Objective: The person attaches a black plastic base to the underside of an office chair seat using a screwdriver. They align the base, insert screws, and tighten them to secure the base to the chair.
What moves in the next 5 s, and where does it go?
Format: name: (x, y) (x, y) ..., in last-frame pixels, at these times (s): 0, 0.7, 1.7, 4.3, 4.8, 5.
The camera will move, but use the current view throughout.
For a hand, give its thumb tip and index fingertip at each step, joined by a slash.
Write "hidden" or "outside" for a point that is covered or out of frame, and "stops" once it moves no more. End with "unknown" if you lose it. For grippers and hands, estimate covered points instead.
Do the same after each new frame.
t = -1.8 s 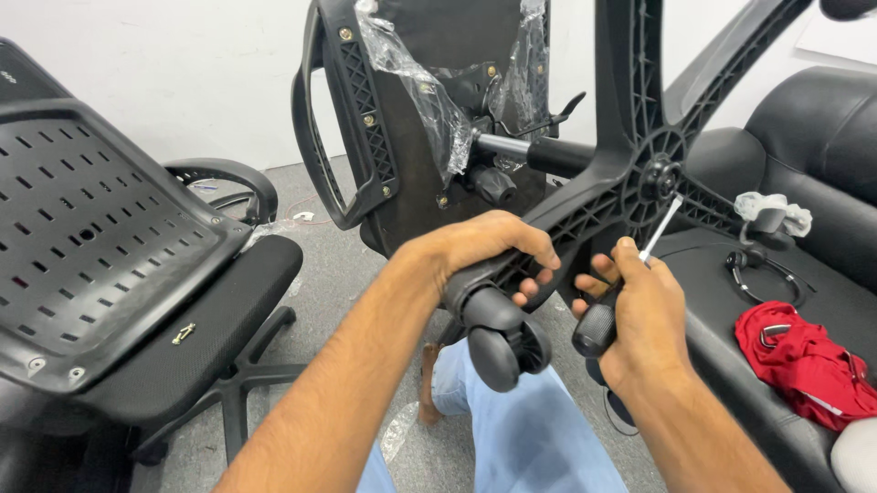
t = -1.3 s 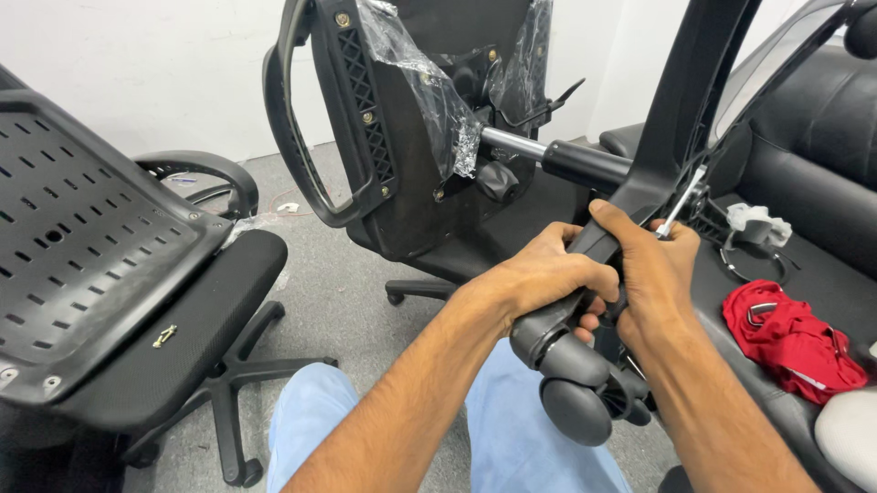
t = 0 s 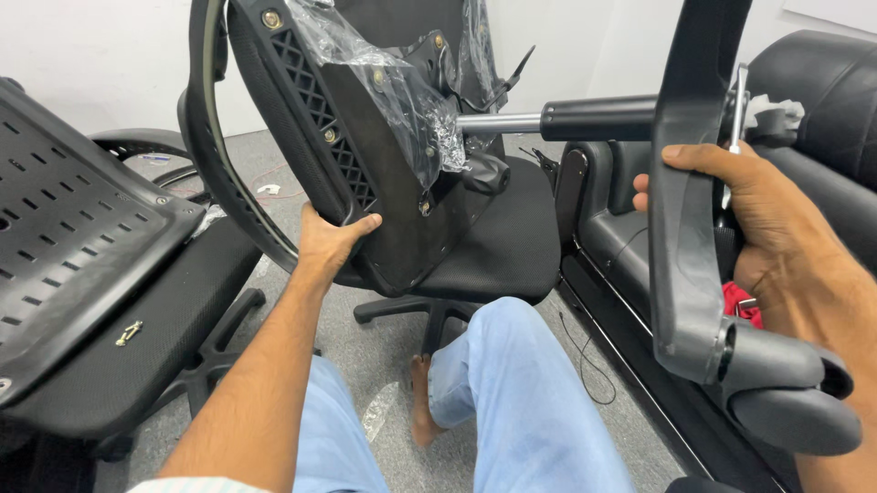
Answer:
black office chair seat with wheeled base: (459, 130) (458, 140) (432, 160) (405, 215) (406, 208) (404, 207)
black-handled screwdriver: (732, 171) (760, 214) hidden hidden outside outside
left hand: (376, 220)/(337, 202) (402, 252)/(354, 228) (416, 283)/(384, 263) (315, 311)/(325, 329) (321, 311)/(327, 332) (323, 312)/(329, 330)
right hand: (671, 159)/(669, 163) (754, 98)/(701, 125) outside/(611, 27) outside outside outside

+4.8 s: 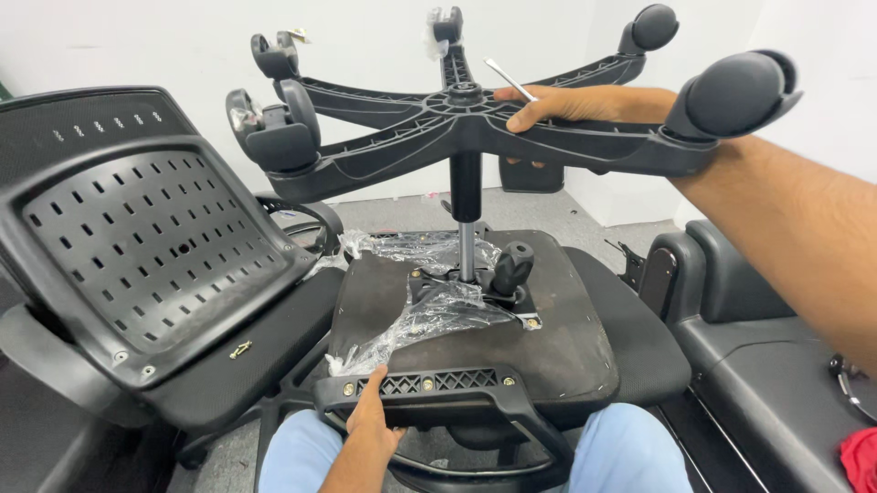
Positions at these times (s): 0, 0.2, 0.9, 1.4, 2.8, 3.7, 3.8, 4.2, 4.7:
black office chair seat with wheeled base: (466, 283) (464, 282) (469, 285) (466, 287) (468, 292) (467, 298) (467, 297) (471, 302) (467, 305)
black-handled screwdriver: (532, 104) (537, 108) (578, 229) (500, 350) (523, 363) (568, 357) (572, 366) (575, 374) (585, 360)
left hand: (383, 365)/(385, 387) (385, 366)/(387, 385) (392, 371)/(392, 392) (389, 369)/(388, 400) (376, 361)/(354, 393) (383, 387)/(345, 383) (381, 386)/(340, 379) (386, 390)/(383, 412) (409, 420)/(408, 438)
right hand: (515, 129)/(506, 102) (513, 119)/(502, 98) (573, 186)/(547, 187) (499, 355)/(499, 344) (516, 365)/(517, 360) (550, 351)/(555, 353) (538, 374)/(554, 361) (538, 404)/(550, 365) (565, 399)/(571, 359)

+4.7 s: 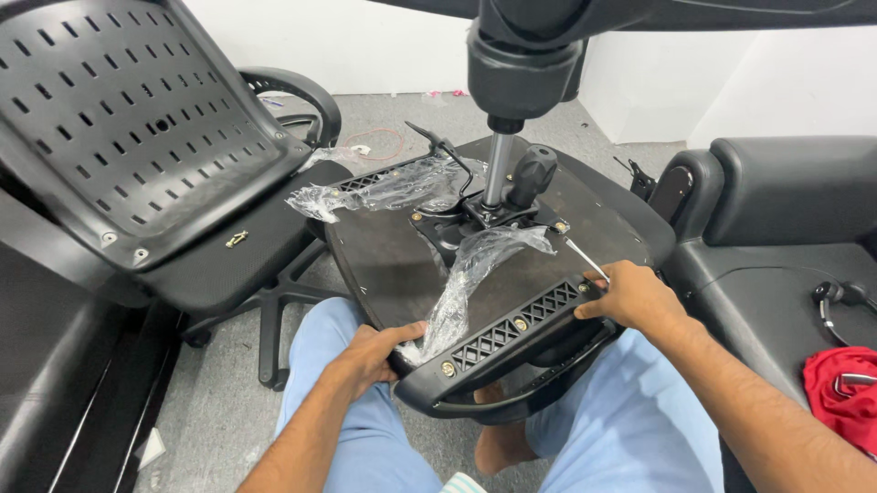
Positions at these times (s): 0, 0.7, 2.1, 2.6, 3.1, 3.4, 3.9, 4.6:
black-handled screwdriver: (608, 282) (616, 271) (617, 267) (626, 269) (626, 262) (627, 251) (628, 259) (631, 263)
left hand: (421, 327)/(416, 343) (459, 342)/(451, 370) (454, 341)/(428, 366) (385, 244)/(357, 254) (386, 256)/(367, 266) (388, 272)/(368, 283) (388, 270)/(360, 283) (529, 320)/(519, 297)
right hand: (582, 318)/(592, 280) (607, 308)/(603, 268) (607, 300)/(604, 263) (616, 300)/(613, 264) (619, 292)/(611, 261) (622, 284)/(608, 251) (623, 294)/(609, 260) (625, 298)/(611, 264)

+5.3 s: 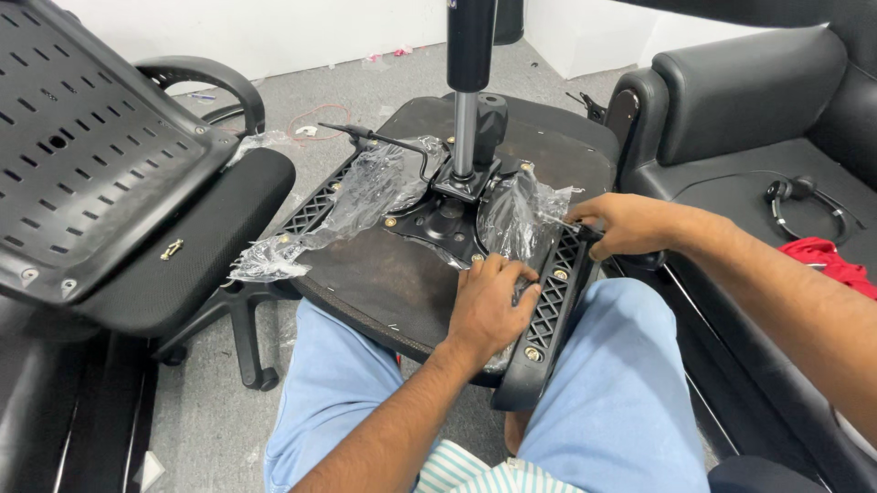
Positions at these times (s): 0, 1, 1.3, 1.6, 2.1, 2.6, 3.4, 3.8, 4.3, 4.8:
black-handled screwdriver: (598, 238) (586, 176) (587, 189) (593, 191) (597, 186) (596, 194) (595, 204) (594, 206) (605, 203) (593, 201)
left hand: (538, 293)/(531, 278) (568, 285)/(547, 253) (558, 268)/(556, 262) (557, 266)/(556, 261) (556, 260)/(558, 258) (560, 268)/(562, 265) (562, 274)/(561, 268) stops
right hand: (600, 258)/(567, 219) (583, 162)/(604, 112) (593, 178)/(601, 128) (598, 176)/(612, 127) (588, 174)/(622, 129) (585, 182)/(620, 140) (595, 195)/(604, 148) (594, 196)/(598, 153) (599, 184)/(619, 152) (597, 179)/(603, 142)

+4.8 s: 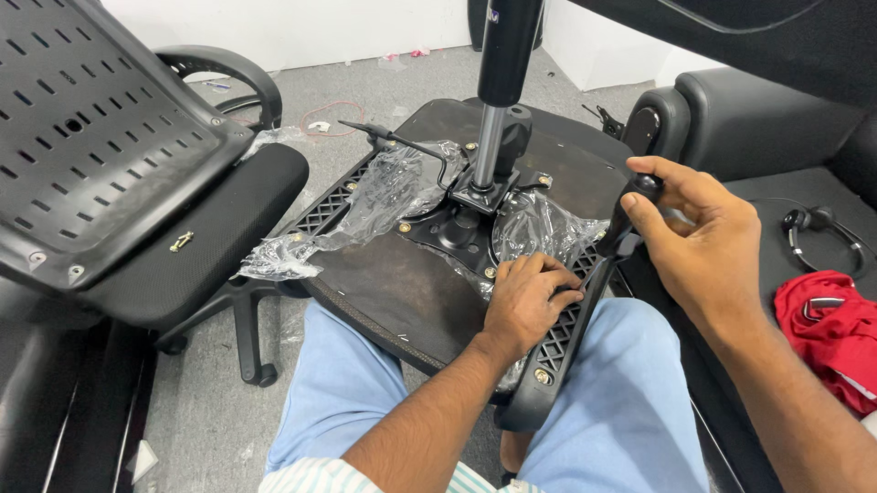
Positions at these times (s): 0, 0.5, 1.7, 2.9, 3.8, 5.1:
black-handled screwdriver: (622, 222) (626, 230) (634, 218) (636, 218) (626, 230) (611, 242)
left hand: (583, 297)/(577, 286) (580, 300)/(576, 289) (627, 248)/(640, 226) (631, 248)/(642, 235) (624, 262)/(627, 242) (566, 348)/(556, 278)
right hand: (628, 200)/(637, 162) (628, 203)/(650, 164) (643, 209)/(650, 161) (642, 206)/(648, 165) (622, 217)/(643, 187) (598, 231)/(633, 198)

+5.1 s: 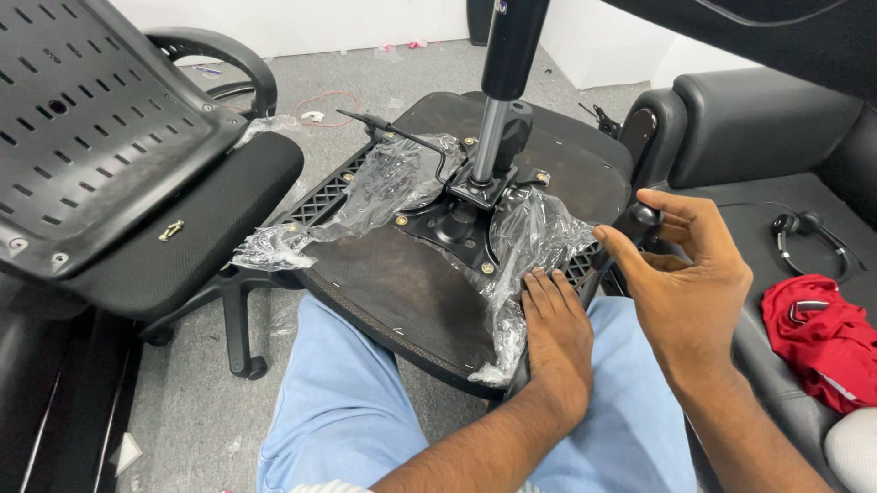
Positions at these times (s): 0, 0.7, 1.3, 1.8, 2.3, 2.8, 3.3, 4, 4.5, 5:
black-handled screwdriver: (619, 240) (642, 229) (636, 228) (632, 225) (617, 225) (621, 227) (612, 224) (614, 229) (619, 227) (602, 228)
left hand: (565, 346)/(558, 275) (579, 333)/(572, 280) (574, 286)/(581, 285) stops
right hand: (607, 228)/(644, 196) (620, 232)/(682, 184) (613, 229)/(673, 177) (626, 209)/(668, 167) (621, 204)/(637, 167) (614, 200)/(648, 171) (615, 202)/(633, 166) (604, 203)/(634, 174) (616, 201)/(644, 172) (599, 213)/(609, 175)

